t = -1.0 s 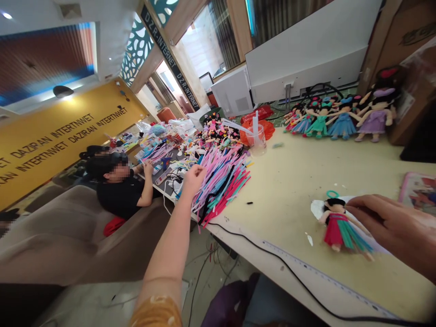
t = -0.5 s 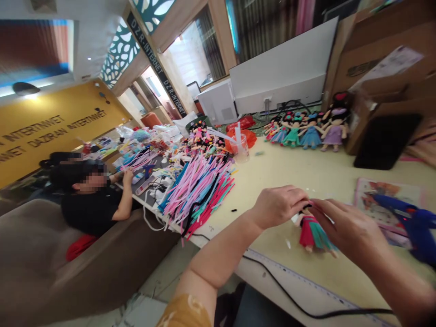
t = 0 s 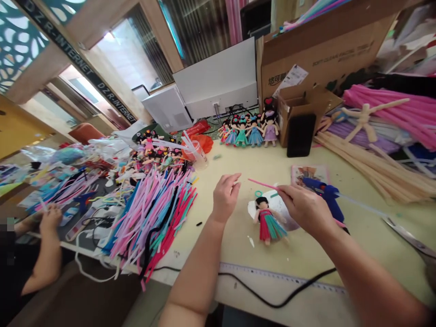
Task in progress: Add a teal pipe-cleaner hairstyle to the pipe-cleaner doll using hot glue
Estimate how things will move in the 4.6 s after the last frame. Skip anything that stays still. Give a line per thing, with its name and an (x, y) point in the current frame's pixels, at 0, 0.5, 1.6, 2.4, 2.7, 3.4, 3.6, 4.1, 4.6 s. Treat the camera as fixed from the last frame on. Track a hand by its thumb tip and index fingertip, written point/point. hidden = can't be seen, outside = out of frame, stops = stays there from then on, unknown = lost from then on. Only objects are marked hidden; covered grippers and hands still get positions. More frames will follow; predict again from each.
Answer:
pink pipe cleaner: (286, 193) (301, 208) (295, 212) (289, 236) (289, 237) (307, 214) (308, 214) (286, 229) (289, 228)
left hand: (240, 184)/(242, 175) (257, 195)/(257, 195) (263, 193)/(259, 199) (256, 189)/(254, 195) (257, 189)/(254, 196) (264, 200)/(260, 204) (264, 200)/(260, 206) (261, 191)/(259, 197) (260, 191)/(258, 198)
right hand: (279, 192)/(275, 192) (269, 198)/(267, 196) (272, 195)/(274, 203) (266, 199)/(258, 194) (265, 201)/(256, 195) (266, 201)/(262, 201) (267, 201)/(263, 202) (268, 198)/(263, 202) (265, 198)/(261, 203)

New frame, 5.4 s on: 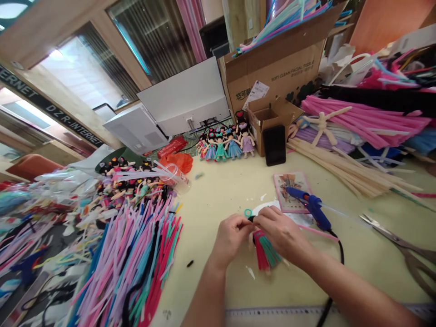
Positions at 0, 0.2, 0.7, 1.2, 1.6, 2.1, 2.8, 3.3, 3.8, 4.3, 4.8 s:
pink pipe cleaner: (298, 227) (297, 222) (286, 245) (291, 254) (304, 236) (306, 230) (286, 253) (303, 235) (303, 222) (286, 256) (300, 232)
left hand: (255, 225)/(256, 229) (255, 224)/(257, 233) (252, 219)/(252, 228) (255, 218)/(255, 226) (249, 213)/(257, 214) (262, 228)/(257, 230) (252, 217)/(252, 222) (254, 216)/(257, 217) (260, 228)/(257, 230) (254, 218)/(252, 224) (245, 213)/(251, 217)
right hand: (258, 226)/(257, 232) (260, 223)/(259, 230) (259, 222)/(260, 230) (261, 223)/(262, 232) (267, 215)/(265, 221) (261, 224)/(261, 227) (258, 223)/(258, 228) (264, 217)/(261, 222) (261, 224)/(262, 230) (260, 223)/(263, 232) (263, 222)/(260, 226)

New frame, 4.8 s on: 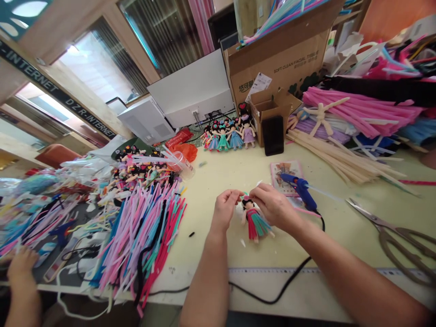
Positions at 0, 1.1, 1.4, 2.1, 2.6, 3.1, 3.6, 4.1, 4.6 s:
pink pipe cleaner: (284, 206) (274, 221) (284, 203) (282, 203) (275, 223) (287, 198) (281, 206) (277, 215) (285, 198)
left hand: (239, 190)/(244, 195) (247, 193)/(245, 198) (243, 191)/(246, 195) (248, 195)/(246, 200) (247, 193)/(246, 199) (252, 201)/(249, 204) (247, 194)/(245, 199) (246, 192)/(246, 198) (251, 204)/(248, 206)

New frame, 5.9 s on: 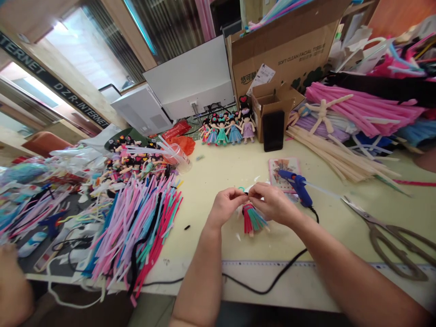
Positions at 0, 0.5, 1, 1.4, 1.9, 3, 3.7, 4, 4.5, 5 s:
pink pipe cleaner: (271, 205) (272, 205) (273, 206) (272, 205) (274, 201) (273, 205) (273, 203) (273, 198) (274, 198) (272, 190)
left hand: (249, 197)/(246, 199) (248, 193)/(246, 195) (248, 190)/(246, 192) (242, 193)/(239, 194) (255, 201)/(250, 193) (247, 192)/(249, 190) (247, 192)/(246, 193) (246, 192)/(245, 193) (242, 194)/(241, 193) (233, 195)/(230, 192)
right hand: (252, 198)/(252, 202) (250, 193)/(253, 198) (250, 192)/(253, 197) (248, 189)/(253, 194) (250, 187)/(255, 191) (250, 191)/(252, 195) (252, 191)/(253, 195) (253, 189)/(251, 194) (334, 239)/(322, 234) (395, 252)/(389, 228)

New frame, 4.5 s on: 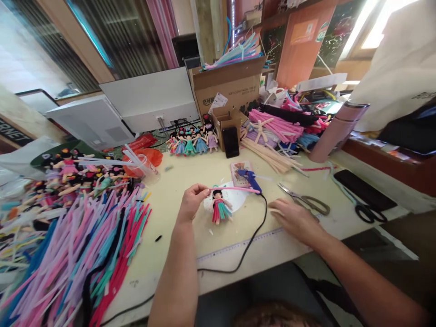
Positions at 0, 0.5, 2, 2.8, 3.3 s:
pink pipe cleaner: (234, 189) (231, 181) (238, 180) (243, 176) (247, 181)
large metal scissors: (300, 199) (297, 199) (238, 212) (241, 206) (252, 214)
left hand: (210, 191)/(209, 191) (202, 190)/(200, 189) (221, 193)/(220, 195) (221, 190)/(220, 193) (219, 199)/(220, 200)
right hand: (273, 210)/(268, 209) (307, 212)/(303, 199) (240, 214)/(232, 212) (239, 207)/(234, 206) (247, 217)/(248, 217)

